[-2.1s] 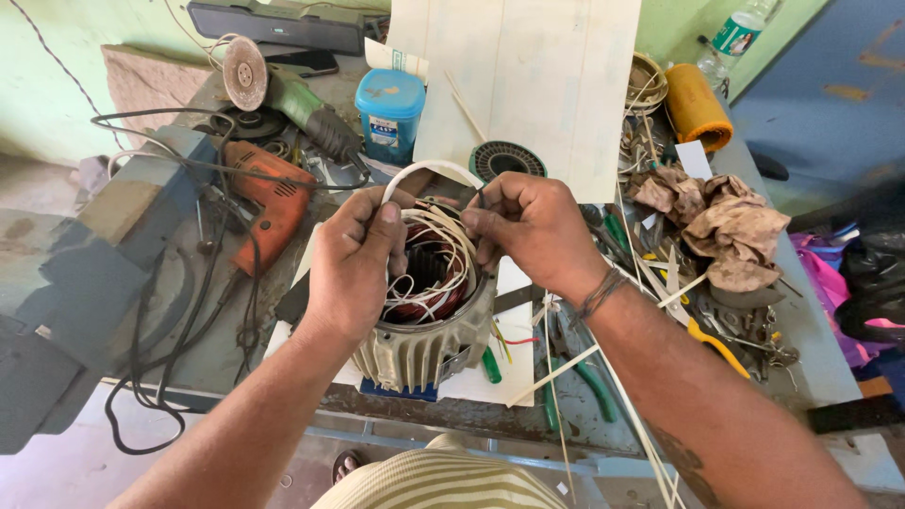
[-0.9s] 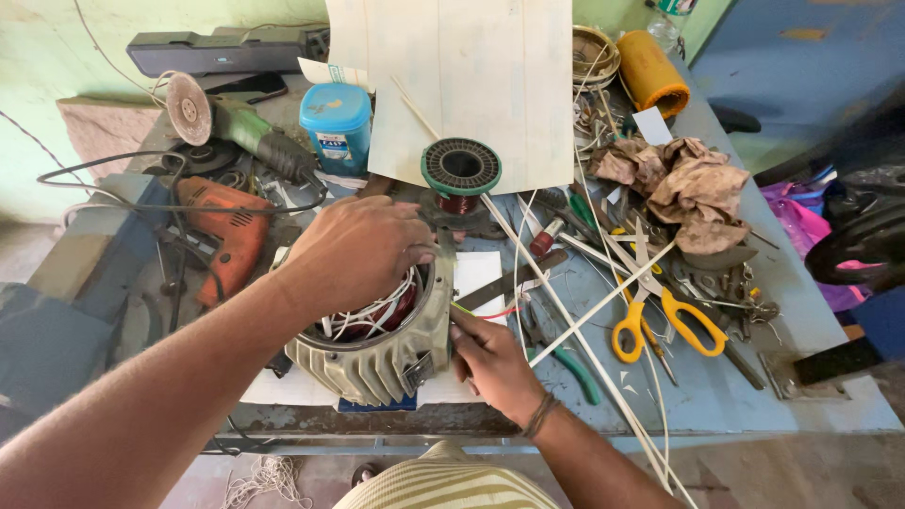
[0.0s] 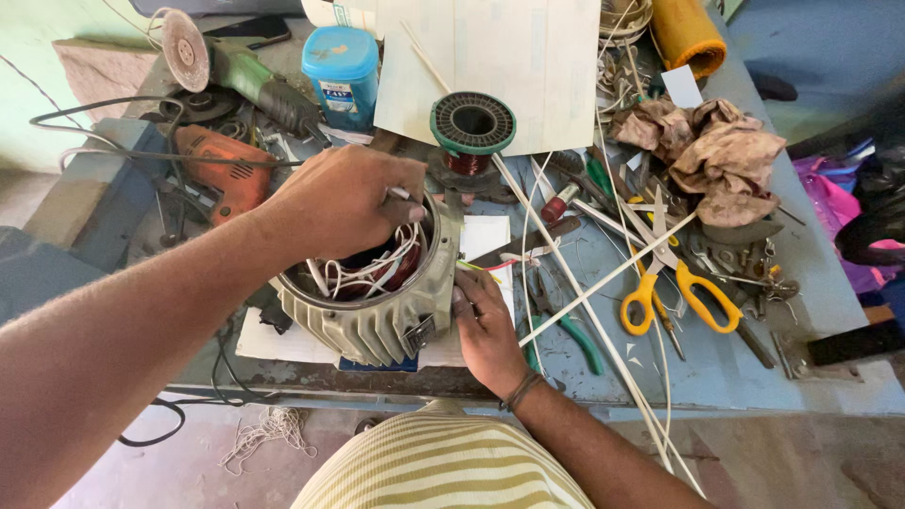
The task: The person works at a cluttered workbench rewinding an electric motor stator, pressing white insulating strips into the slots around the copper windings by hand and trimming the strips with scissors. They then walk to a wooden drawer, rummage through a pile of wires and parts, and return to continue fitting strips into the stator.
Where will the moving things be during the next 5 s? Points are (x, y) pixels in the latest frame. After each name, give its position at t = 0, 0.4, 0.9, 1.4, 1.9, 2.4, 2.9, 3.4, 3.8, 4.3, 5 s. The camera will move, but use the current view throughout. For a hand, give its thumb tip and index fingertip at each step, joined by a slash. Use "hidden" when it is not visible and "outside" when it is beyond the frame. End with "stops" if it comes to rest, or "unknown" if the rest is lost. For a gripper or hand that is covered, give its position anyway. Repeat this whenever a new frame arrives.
grey finned motor stator: (371, 280) (360, 275) (350, 271) (335, 267) (340, 266) (346, 265) (365, 271) (396, 272) (402, 275) stops
left hand: (415, 216)/(408, 201) (405, 242)/(411, 215) (361, 219)/(360, 191) (318, 257)/(344, 232) (275, 288)/(345, 237) (290, 295)/(333, 255) (304, 280)/(357, 260) (370, 277)/(371, 265) (383, 290)/(380, 274) (413, 192)/(408, 176) (371, 140)/(378, 143)
right hand: (456, 295)/(446, 271) (440, 297)/(430, 271) (435, 291)/(439, 283) (433, 294)/(440, 298) (466, 304)/(474, 305) (511, 257)/(518, 257) (383, 277)/(384, 251) (413, 283)/(396, 266) (429, 281)/(416, 271) (432, 191)/(420, 168) (477, 187)/(478, 155)

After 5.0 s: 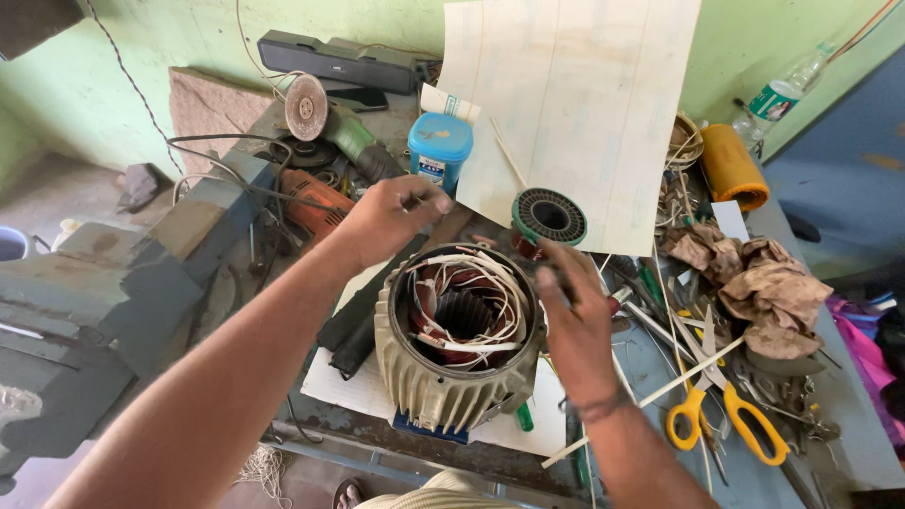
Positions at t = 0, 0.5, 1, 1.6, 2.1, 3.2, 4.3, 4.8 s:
grey finned motor stator: (458, 336) (448, 336) (440, 331) (455, 320) stops
white insulating sleeve: (648, 400) (648, 400) (648, 400) (648, 400) (650, 396) (635, 366) stops
left hand: (451, 211)/(451, 214) (395, 259)/(423, 257) (388, 391)/(341, 360) (368, 421)/(367, 402) (458, 411)/(473, 393) (464, 431)/(477, 416) (454, 371)/(468, 362) (454, 372)/(473, 364)
right hand: (541, 273)/(544, 243) (513, 287)/(503, 268) (444, 187)/(420, 187) (566, 435)/(546, 410) (638, 306)/(634, 276) (483, 457)/(500, 422) (499, 394)/(502, 372) (501, 394)/(504, 372)

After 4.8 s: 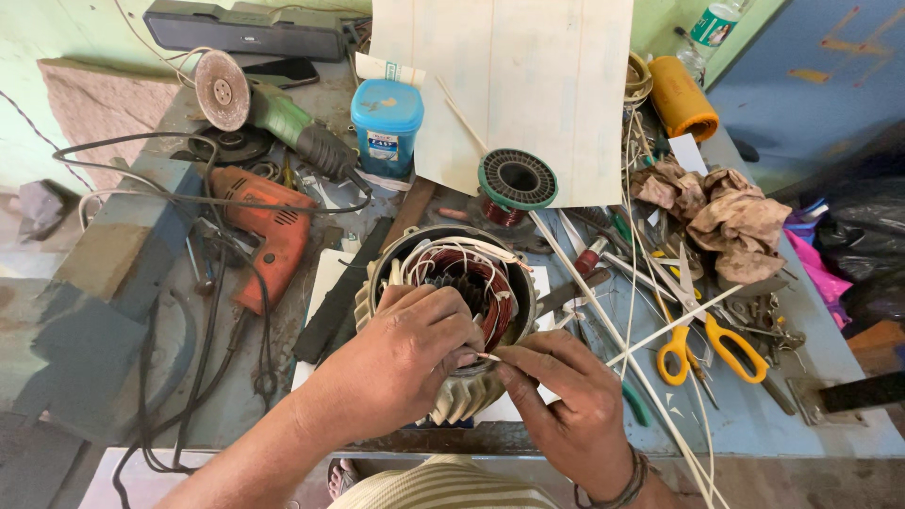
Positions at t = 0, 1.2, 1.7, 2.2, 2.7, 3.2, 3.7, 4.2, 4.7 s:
green-handled pliers: (631, 399) (631, 399) (631, 399) (631, 399) (595, 380) outside (521, 384) (528, 382) (538, 414)
left hand: (454, 359)/(472, 348) (466, 362)/(475, 351) (459, 362)/(465, 351) (431, 365)/(440, 352) (457, 359)/(460, 346) (469, 360)/(476, 347) (478, 358)/(486, 348) (481, 367)/(484, 359) (487, 360)/(489, 352)
right hand: (503, 370)/(503, 348) (496, 362)/(497, 346) (573, 233)/(583, 224) (598, 388)/(613, 382) (589, 416)/(607, 404) outside (529, 412)/(567, 415) (541, 417)/(570, 408) (540, 452)/(560, 476)

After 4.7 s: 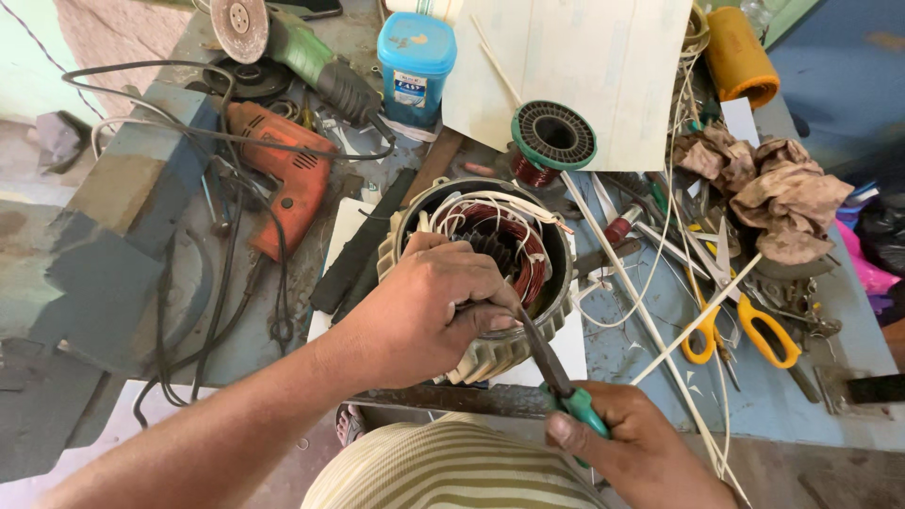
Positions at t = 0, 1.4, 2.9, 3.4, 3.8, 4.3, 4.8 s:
white insulating sleeve: (686, 332) (686, 332) (707, 377) (690, 377) (687, 364) (658, 358) (599, 338)
green-handled pliers: (563, 387) (560, 366) (572, 285) stops
left hand: (507, 327)/(510, 319) (496, 317)/(499, 314) (469, 330)/(489, 313) (489, 325)/(506, 312) (498, 329)/(518, 288) (482, 320)/(494, 304) (500, 332)/(496, 319)
right hand: (550, 421)/(567, 445) (539, 393)/(565, 389) (548, 350)/(547, 320) (544, 341)/(540, 309) (534, 339)/(525, 311) (524, 332)/(520, 307) (522, 337)/(525, 320)

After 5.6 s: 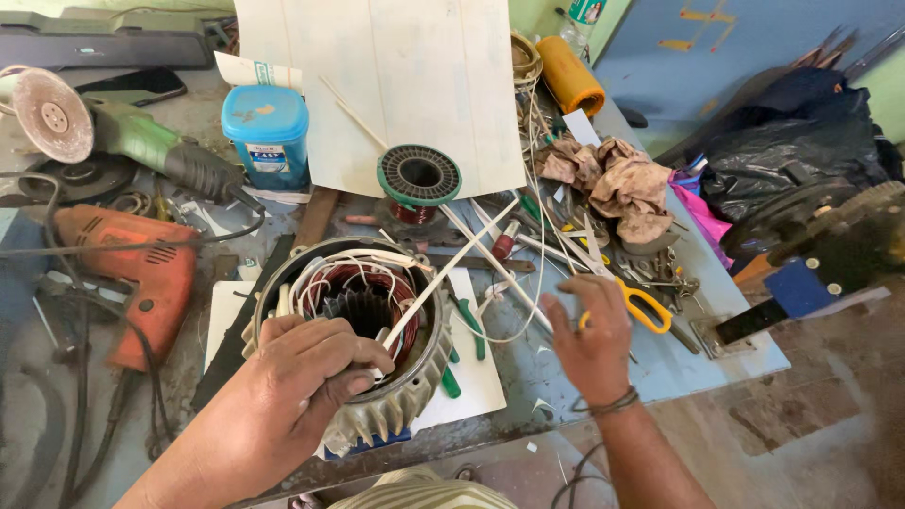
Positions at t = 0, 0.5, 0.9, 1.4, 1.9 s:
white insulating sleeve: (445, 271) (427, 283) (477, 356) (474, 419) (590, 311)
left hand: (363, 386)/(383, 365) (368, 384)/(380, 356) (369, 390)/(369, 373) (359, 391)/(358, 377) (360, 386)/(355, 374)
right hand: (546, 298)/(564, 284) (592, 325)/(623, 287) (595, 325)/(620, 286) (549, 335)/(554, 310) (585, 260)/(572, 256)

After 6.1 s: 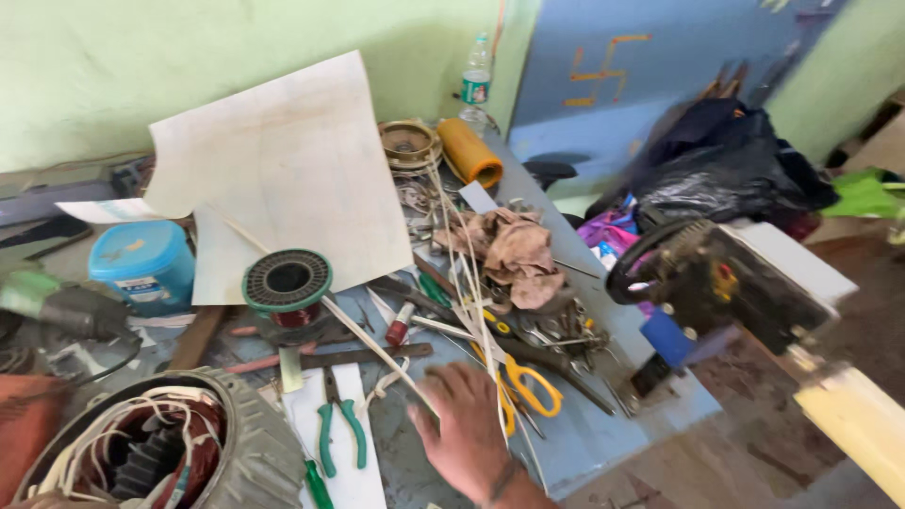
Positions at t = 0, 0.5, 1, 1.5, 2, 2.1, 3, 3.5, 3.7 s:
long white insulating sleeve: (379, 353) (430, 412) outside hidden hidden hidden hidden hidden hidden
right hand: (416, 411)/(422, 378) (401, 503)/(411, 457) outside outside outside outside outside outside outside

